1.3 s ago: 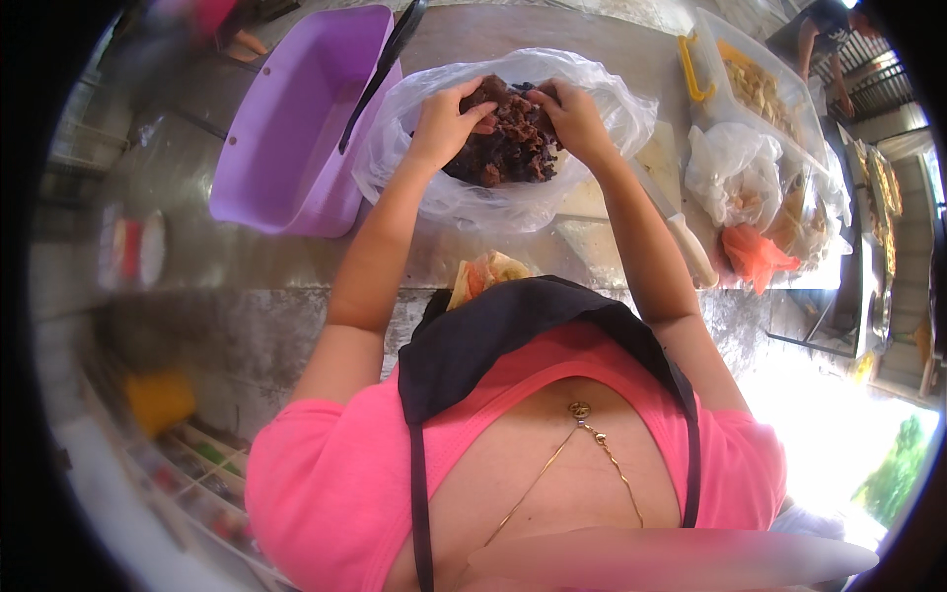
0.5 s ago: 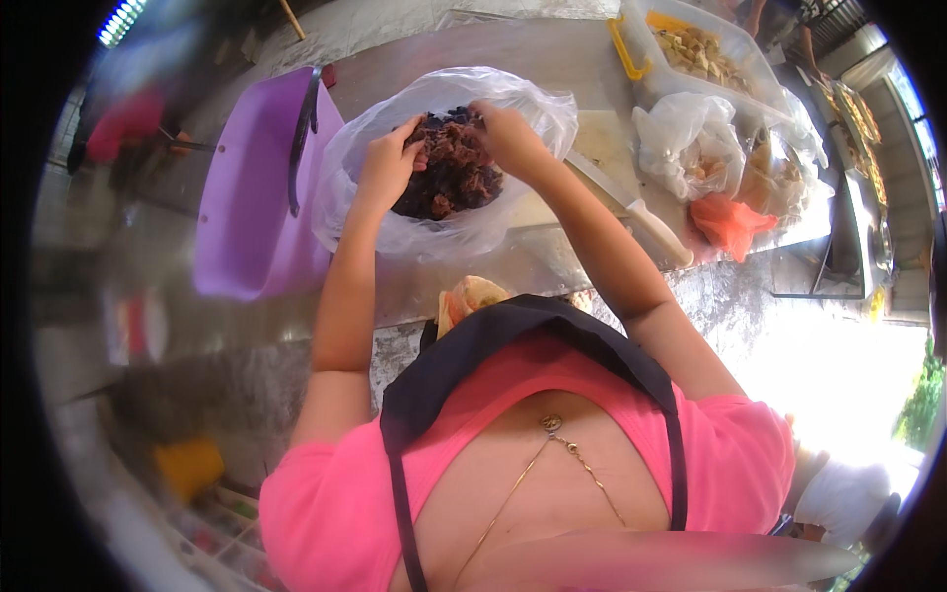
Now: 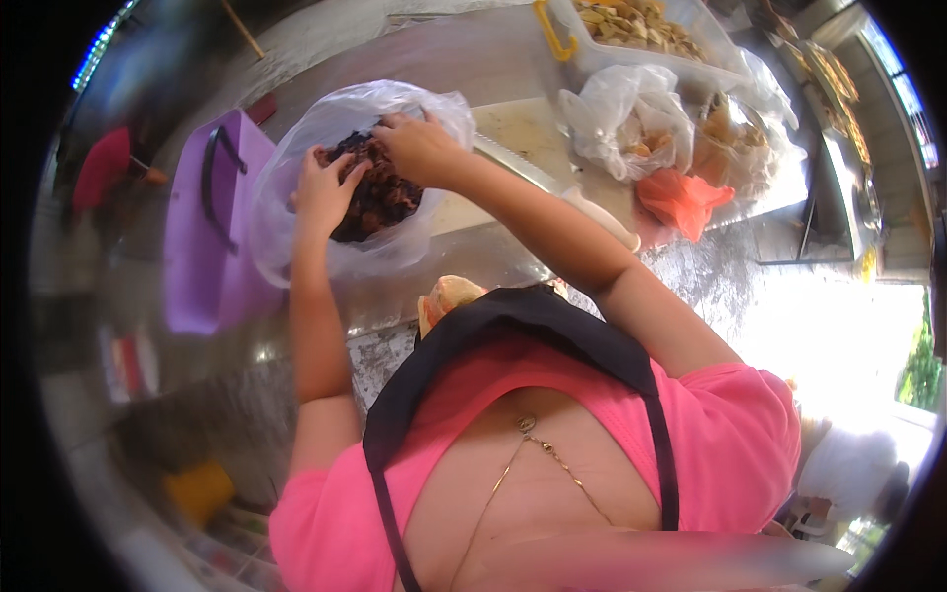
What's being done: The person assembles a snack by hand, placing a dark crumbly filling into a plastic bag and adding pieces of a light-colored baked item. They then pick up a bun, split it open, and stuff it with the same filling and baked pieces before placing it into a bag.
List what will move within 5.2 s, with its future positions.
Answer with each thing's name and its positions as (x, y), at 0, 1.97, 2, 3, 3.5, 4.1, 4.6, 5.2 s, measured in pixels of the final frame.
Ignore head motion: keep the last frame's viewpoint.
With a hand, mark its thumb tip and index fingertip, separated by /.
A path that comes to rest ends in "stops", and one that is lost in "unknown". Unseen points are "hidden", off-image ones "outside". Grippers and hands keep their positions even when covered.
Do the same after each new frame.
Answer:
small golden cake piece: hidden hidden hidden (661, 125) (402, 142) (347, 158) (340, 148) (346, 144)
left hand: (355, 166)/(344, 157) (388, 130)/(381, 131) (393, 124)/(385, 125) (624, 141)/(625, 130) (406, 149)/(394, 129) (335, 167)/(337, 160) (338, 159)/(326, 163) (337, 161)/(325, 150)
right hand: (392, 153)/(381, 140) (649, 110)/(645, 110) (647, 119)/(645, 118) (652, 135)/(663, 112) (413, 156)/(396, 127) (359, 150)/(371, 144) (352, 142)/(365, 127) (375, 136)/(359, 130)

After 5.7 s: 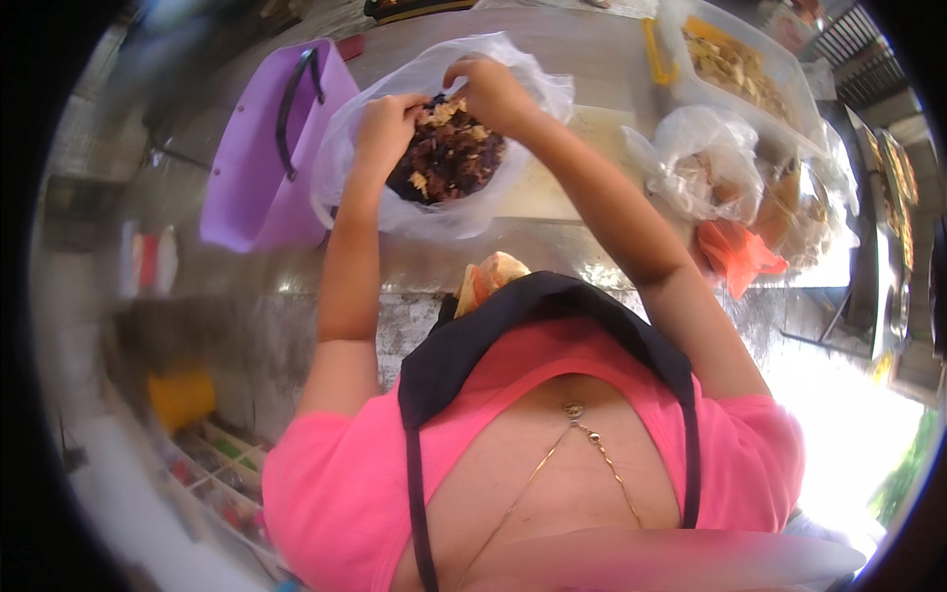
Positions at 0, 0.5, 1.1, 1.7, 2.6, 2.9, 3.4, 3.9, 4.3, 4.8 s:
golden muffin: hidden hidden hidden (718, 183) (691, 131) (678, 127) (677, 144) (712, 166) (696, 145) (691, 135)
paper muffin liner: hidden hidden hidden hidden (690, 133) (670, 137) (681, 147) (725, 176) (707, 152) (697, 136)
left hand: (423, 108)/(422, 101) (437, 127)/(432, 100) (618, 103)/(612, 96) (715, 166)/(713, 154) (695, 147)/(678, 116) (673, 138)/(659, 112) (654, 158)/(656, 116) (700, 189)/(701, 133) (693, 172)/(681, 115) (688, 165)/(683, 104)
right hand: (461, 96)/(447, 88) (480, 130)/(464, 123) (723, 185)/(722, 183) (716, 204)/(731, 171) (708, 158)/(715, 151) (686, 167)/(692, 161) (730, 137)/(729, 131) (755, 165)/(758, 163) (750, 172)/(754, 156) (713, 168)/(718, 155)

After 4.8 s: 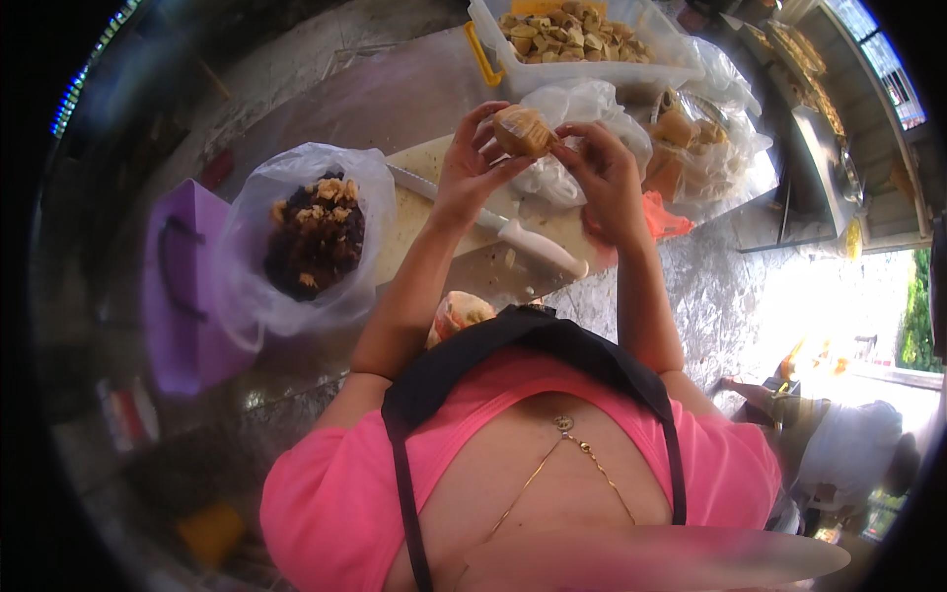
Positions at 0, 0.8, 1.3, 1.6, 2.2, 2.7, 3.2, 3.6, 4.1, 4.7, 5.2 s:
golden muffin: (521, 132) (519, 152) (552, 174) (505, 173) (308, 229) (295, 221) (297, 204) (294, 197) (299, 189) hidden hidden
paper muffin liner: (527, 130) (634, 132) (597, 149) (565, 149) hidden hidden hidden hidden hidden hidden hidden
left hand: (527, 164)/(503, 104) (527, 178)/(511, 131) (555, 199)/(546, 152) (507, 187)/(495, 149) (308, 236)/(299, 217) (288, 232)/(283, 225) (275, 219)/(270, 225) (281, 223)/(267, 209) (284, 208)/(276, 205) (286, 198)/(283, 195) (285, 199)/(287, 211)
right hand: (556, 154)/(559, 137) (653, 135)/(651, 116) (599, 140)/(598, 132) (576, 140)/(566, 129) (318, 255)/(286, 213) (301, 231)/(309, 207) (317, 198)/(312, 182) (306, 190)/(303, 173) (319, 189)/(328, 182) (312, 190)/(314, 177) (323, 184)/(317, 178)

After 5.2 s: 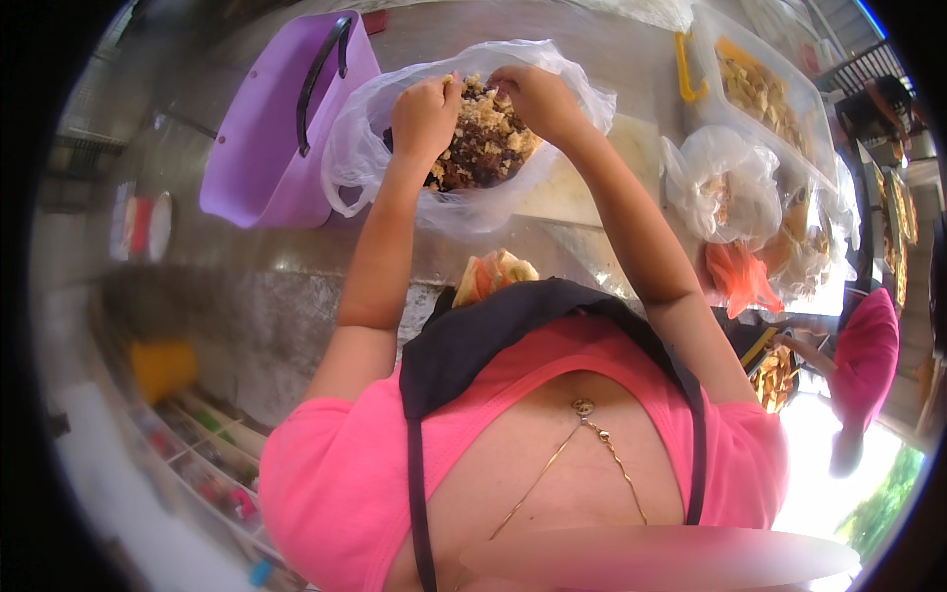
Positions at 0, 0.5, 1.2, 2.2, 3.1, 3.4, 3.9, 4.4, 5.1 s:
small white plastic bag: (724, 186) (724, 186) (724, 186) (724, 186) (724, 186) (724, 186) (724, 186) (716, 176) (707, 168)
left hand: (456, 81)/(446, 94) (471, 100)/(469, 82) (448, 78)/(480, 89) (472, 95)/(472, 89) (458, 116)/(459, 109) (465, 116)/(461, 97) (530, 82)/(531, 66) (725, 206)/(736, 194) (716, 174)/(717, 158)
right hand: (502, 90)/(496, 81) (511, 102)/(509, 94) (498, 133)/(483, 88) (510, 102)/(500, 103) (486, 114)/(484, 102) (500, 119)/(491, 103) (748, 205)/(748, 200) (741, 224)/(741, 219) (746, 208)/(757, 185)

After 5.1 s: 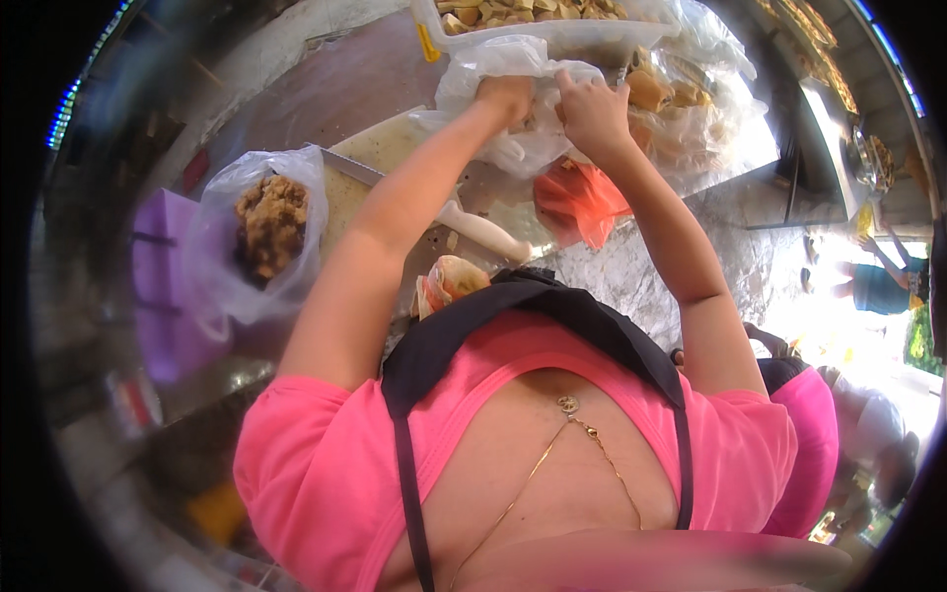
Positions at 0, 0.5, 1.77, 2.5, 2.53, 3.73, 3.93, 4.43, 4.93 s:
golden muffin: hidden (570, 71) (427, 137) (473, 135) (475, 134) (492, 127) (489, 127) (460, 123) (479, 133)
left hand: (529, 103)/(524, 86) (516, 118)/(518, 94) (433, 154)/(420, 107) (444, 137)/(459, 112) (446, 134)/(463, 112) (484, 124)/(477, 103) (473, 124)/(474, 104) (432, 113)/(450, 105) (457, 126)/(470, 110)
right hand: (570, 116)/(566, 85) (558, 84)/(584, 47) (457, 138)/(458, 121) (511, 109)/(488, 109) (512, 108)/(491, 106) (509, 129)/(508, 121) (524, 117)/(517, 115) (539, 97)/(531, 85) (502, 114)/(508, 109)

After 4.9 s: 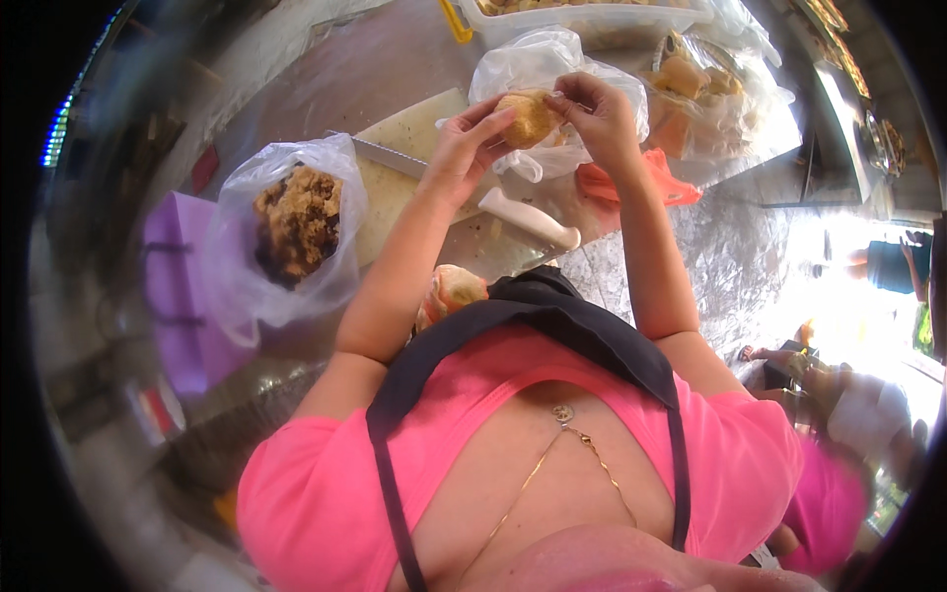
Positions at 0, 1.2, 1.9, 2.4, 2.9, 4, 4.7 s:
golden muffin: (525, 118) (368, 172) (276, 228) (290, 208) (277, 196) (273, 174) hidden
left hand: (505, 111)/(514, 93) (344, 161)/(369, 139) (267, 240)/(275, 222) (273, 214)/(290, 207) (266, 221)/(257, 206) (266, 202)/(253, 182) (289, 188)/(282, 184)
right hand: (549, 99)/(553, 94) (496, 93)/(490, 79) (280, 249)/(257, 224) (273, 187)/(277, 189) (280, 186)/(274, 172) (291, 175)/(286, 155) (309, 176)/(298, 164)

